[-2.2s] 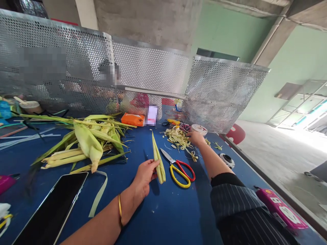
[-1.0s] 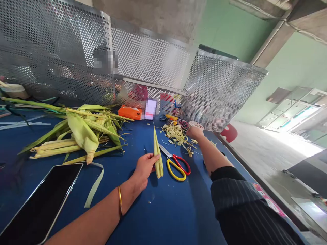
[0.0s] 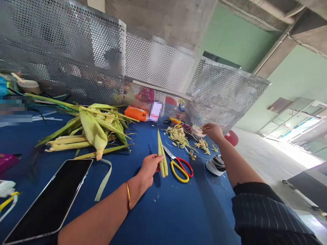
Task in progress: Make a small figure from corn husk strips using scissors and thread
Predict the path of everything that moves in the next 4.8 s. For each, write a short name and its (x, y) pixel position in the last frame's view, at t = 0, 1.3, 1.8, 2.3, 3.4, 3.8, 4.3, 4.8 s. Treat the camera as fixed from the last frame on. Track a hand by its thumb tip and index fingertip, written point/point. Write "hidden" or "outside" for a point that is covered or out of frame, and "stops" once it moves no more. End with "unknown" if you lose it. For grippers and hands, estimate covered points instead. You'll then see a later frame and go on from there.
spool of white thread: (216, 165) (216, 165) (216, 163) hidden (244, 171) (228, 172) (223, 168) (223, 168)
pale corn husk leaf: (163, 157) (163, 156) (163, 155) (167, 148) (169, 137) (153, 150) (158, 155) (158, 155)
folded yellow-green corn husk leaf: (161, 157) (161, 155) (161, 154) (166, 148) (168, 137) (152, 149) (157, 155) (157, 155)
left hand: (163, 156)/(164, 158) (165, 156)/(165, 158) (165, 156)/(165, 158) (173, 150)/(169, 155) (171, 138)/(171, 142) (157, 147)/(159, 150) (162, 152)/(164, 156) (161, 152)/(163, 156)
right hand: (204, 130)/(203, 128) (183, 137)/(186, 135) (206, 149)/(213, 147) unknown

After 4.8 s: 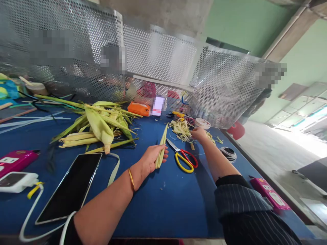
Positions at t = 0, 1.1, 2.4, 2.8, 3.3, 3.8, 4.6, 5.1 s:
pale corn husk leaf: (162, 148) (162, 148) (166, 144) (174, 143) (173, 142) (173, 144) (178, 154) (181, 145)
folded yellow-green corn husk leaf: (161, 148) (161, 147) (165, 144) (174, 143) (173, 142) (172, 144) (174, 145) (162, 137)
left hand: (165, 145)/(168, 149) (165, 147)/(167, 150) (170, 145)/(171, 144) (173, 148)/(172, 148) (172, 148)/(172, 148) (168, 149)/(168, 144) (175, 148)/(174, 150) (163, 138)/(162, 140)

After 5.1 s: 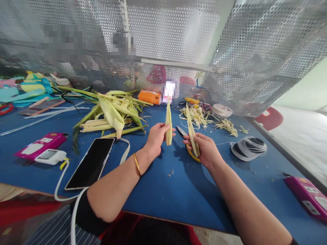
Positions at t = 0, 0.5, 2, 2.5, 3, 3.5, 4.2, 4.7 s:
pale corn husk leaf: (192, 132) (185, 131) (177, 124) (177, 123) (177, 122) (179, 124) (197, 130) (258, 119)
folded yellow-green corn husk leaf: (169, 122) (142, 122) stops
narrow corn husk strip: hidden hidden hidden hidden hidden hidden (173, 129) (184, 124)
left hand: (171, 125)/(170, 126) (167, 123)/(164, 121) (181, 137)/(183, 139) (182, 139)/(183, 141) (186, 140)/(184, 143) (182, 137)/(182, 142) (170, 131)/(172, 136) (161, 127)/(164, 131)
right hand: (187, 136)/(188, 136) (185, 135)/(188, 138) (180, 140)/(184, 145) (179, 141)/(183, 146) (180, 143)/(182, 147) (184, 142)/(183, 142) (205, 131)/(205, 135) (286, 131)/(284, 136)

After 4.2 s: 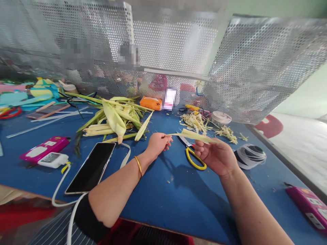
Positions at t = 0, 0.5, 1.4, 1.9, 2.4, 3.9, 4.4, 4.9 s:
pale corn husk leaf: (197, 137) (255, 127) (182, 135) (178, 139) (171, 136) (190, 124) (185, 134) (181, 133)
narrow corn husk strip: (174, 135) (184, 130) (169, 124) (172, 126) (158, 121) (165, 125) (172, 129) (172, 130)
left hand: (171, 137)/(172, 141) (162, 133)/(164, 137) (180, 135)/(180, 140) (184, 142)/(177, 147) (175, 133)/(168, 139) (172, 133)/(177, 135) (179, 136)/(187, 136) (179, 137)/(186, 138)
right hand: (204, 138)/(204, 142) (282, 140)/(281, 145) (184, 144)/(187, 150) (181, 146)/(184, 147) (180, 153)/(183, 156) (190, 140)/(190, 144) (182, 145)/(184, 151) (180, 145)/(181, 152)

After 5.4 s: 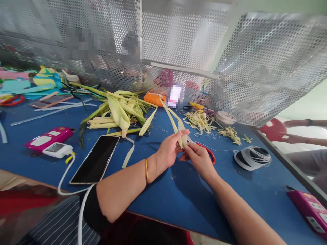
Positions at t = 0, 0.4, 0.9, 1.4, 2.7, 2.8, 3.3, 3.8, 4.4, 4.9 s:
scissors with red and yellow handles: (204, 150) (204, 150) (204, 150) (204, 150) (204, 150) (204, 150) (204, 150) (204, 150) (204, 150) (194, 148)
pale corn husk leaf: (182, 131) (181, 132) (184, 130) (188, 144) (183, 146) (185, 145) (188, 141) (182, 150) (181, 151) (182, 139)
narrow corn husk strip: (173, 122) (170, 126) (158, 127) hidden hidden hidden hidden hidden hidden hidden
left hand: (184, 131)/(189, 132) (184, 132)/(188, 131) (193, 140)/(194, 140) (188, 141)/(186, 147) (186, 136)/(181, 139) (188, 143)/(184, 146) (184, 141)/(181, 148) (189, 142)/(188, 142) (189, 142)/(188, 148) (183, 139)/(182, 144)
right hand: (181, 146)/(180, 150) (185, 145)/(184, 151) (198, 141)/(199, 148) (191, 141)/(193, 140) (192, 143)/(194, 146) (192, 143)/(193, 146) (205, 135)/(203, 137) (193, 141)/(191, 144) (192, 142)/(189, 144) (200, 153)/(197, 145)

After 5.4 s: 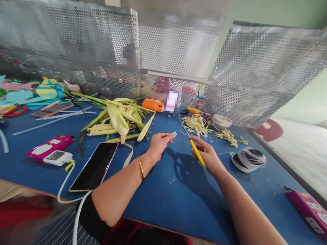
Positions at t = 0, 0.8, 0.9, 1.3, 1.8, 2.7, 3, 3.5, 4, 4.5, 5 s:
scissors with red and yellow handles: (193, 145) (187, 152) (188, 152) (187, 153) (188, 151) (186, 157) stops
pale corn husk leaf: (173, 135) (171, 133) (171, 133) (171, 133) (168, 133) (176, 141) (177, 143) (188, 136) (187, 129) (172, 139) (166, 148)
left hand: (176, 134)/(174, 138) (172, 133)/(173, 135) (172, 133)/(173, 136) (173, 132)/(172, 137) (171, 131)/(172, 136) (177, 139)/(178, 144) (180, 143)/(178, 142) (174, 134)/(171, 140) (175, 131)/(175, 138) (174, 131)/(175, 137) (144, 130)/(143, 132)
right hand: (189, 149)/(188, 138) (181, 155)/(181, 146) (181, 155)/(181, 147) (181, 155)/(181, 151) (186, 153)/(189, 145) unknown

